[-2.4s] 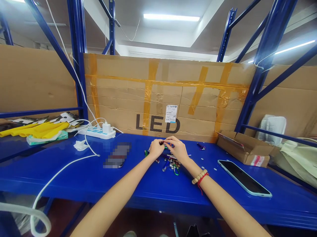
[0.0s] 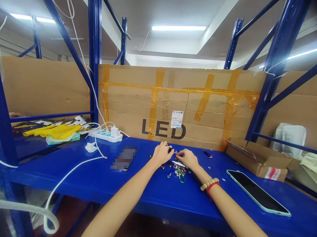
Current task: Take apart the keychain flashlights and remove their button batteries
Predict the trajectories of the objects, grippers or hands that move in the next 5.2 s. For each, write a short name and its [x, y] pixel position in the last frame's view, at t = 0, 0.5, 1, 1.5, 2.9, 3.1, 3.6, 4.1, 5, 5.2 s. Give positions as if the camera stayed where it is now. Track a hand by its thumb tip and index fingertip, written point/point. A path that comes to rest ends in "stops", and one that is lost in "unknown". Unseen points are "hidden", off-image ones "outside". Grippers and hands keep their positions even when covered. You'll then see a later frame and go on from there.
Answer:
red keychain flashlight body: [170, 149] [171, 150] [169, 150] [170, 150] [172, 154] [172, 152] [170, 151] [172, 153] [161, 143] [161, 143]
left hand: [173, 149]/[170, 152] [171, 151]/[172, 152] [165, 149]/[169, 151] [170, 150]/[170, 154] [171, 155]/[170, 157] [171, 152]/[170, 154] [171, 152]/[169, 155] [170, 154]/[170, 156] [164, 143]/[164, 149] [164, 143]/[164, 148]
right hand: [177, 156]/[177, 156] [176, 152]/[175, 153] [177, 148]/[176, 149] [172, 148]/[171, 150] [172, 152]/[177, 160] [171, 149]/[176, 157] [172, 150]/[174, 156] [171, 151]/[177, 160] [178, 152]/[182, 160] [178, 153]/[181, 156]

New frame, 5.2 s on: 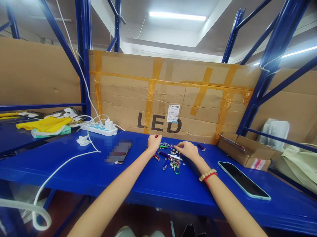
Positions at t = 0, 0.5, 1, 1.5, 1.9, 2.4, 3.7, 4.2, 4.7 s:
red keychain flashlight body: [157, 136] [159, 137] [162, 139] [164, 142] [165, 144] [167, 148] [156, 135] stops
left hand: [160, 136]/[159, 141] [162, 138]/[161, 142] [164, 140]/[163, 145] [164, 143]/[164, 147] [166, 145]/[165, 149] [166, 150]/[165, 152] [162, 136]/[158, 138] stops
right hand: [174, 146]/[176, 149] [175, 148]/[177, 151] [172, 139]/[172, 138] [166, 141]/[167, 141] [165, 143]/[166, 143] [166, 146]/[171, 154] [170, 151]/[168, 152] [171, 147]/[169, 149] [179, 145]/[175, 143]

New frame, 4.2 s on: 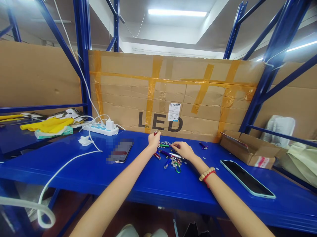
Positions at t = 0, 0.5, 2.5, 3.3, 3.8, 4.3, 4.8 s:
red keychain flashlight body: [155, 133] [156, 132] [158, 136] [156, 134] [158, 134] [160, 135] [164, 139]
left hand: [161, 134]/[157, 136] [162, 133]/[157, 136] [163, 136]/[160, 139] [164, 136]/[158, 136] [166, 137]/[159, 137] [164, 136]/[161, 139] [169, 144]/[164, 145]
right hand: [172, 145]/[171, 148] [181, 143]/[176, 142] [159, 151]/[159, 150] [165, 143]/[162, 142] [166, 143]/[165, 145] [170, 138]/[167, 140] [168, 139]/[165, 138]

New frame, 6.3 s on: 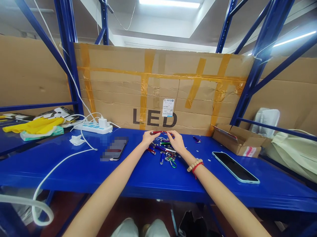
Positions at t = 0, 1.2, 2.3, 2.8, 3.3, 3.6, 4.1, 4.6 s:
red keychain flashlight body: [156, 133] [157, 134] [170, 132] [189, 139] [192, 140] stops
flashlight end cap with blue carabiner: [165, 132] [164, 134] [176, 135] [185, 147] [183, 148] hidden hidden hidden
left hand: [161, 133]/[159, 133] [162, 133]/[163, 134] [155, 134]/[158, 132] [155, 134]/[158, 133] [155, 134]/[159, 133] [156, 139]/[158, 139] [159, 141]/[159, 143] [156, 143]/[160, 143]
right hand: [168, 133]/[165, 133] [166, 133]/[163, 132] [176, 131]/[176, 132] [188, 136]/[188, 134] [190, 138]/[191, 135] [178, 139]/[176, 137] [164, 144]/[163, 143] [168, 145]/[163, 142]

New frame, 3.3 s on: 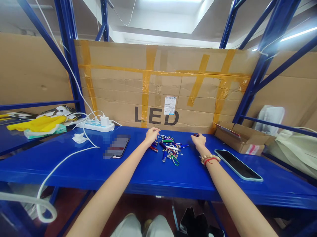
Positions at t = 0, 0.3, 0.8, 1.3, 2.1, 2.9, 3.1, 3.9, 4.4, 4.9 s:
green keychain flashlight body: [167, 142] [167, 142] [167, 142] [167, 142] [164, 138] [158, 131] stops
left hand: [157, 132]/[161, 131] [158, 137]/[160, 137] [161, 139]/[161, 141] [158, 140]/[162, 141] [158, 139]/[165, 139] [159, 131]/[161, 128] [161, 134]/[164, 132] [160, 133]/[162, 135] [157, 133]/[159, 135] [158, 133]/[159, 135]
right hand: [192, 135]/[193, 133] [180, 137]/[177, 135] [166, 142]/[165, 141] [170, 143]/[165, 140] [170, 140]/[165, 136] [166, 143]/[166, 143] [167, 143]/[167, 143] [168, 136]/[166, 135] [167, 142]/[164, 141] [168, 139]/[167, 139]

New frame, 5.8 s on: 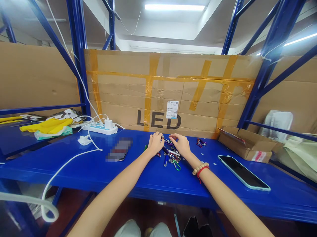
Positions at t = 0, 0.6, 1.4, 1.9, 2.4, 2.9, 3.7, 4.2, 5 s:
right hand: [170, 137]/[168, 137] [166, 138]/[166, 138] [166, 140]/[164, 140] [166, 144]/[164, 143] [166, 146]/[166, 145] [168, 147]/[167, 146] [168, 137]/[166, 138] [166, 139]/[164, 140] [163, 148]/[162, 148]

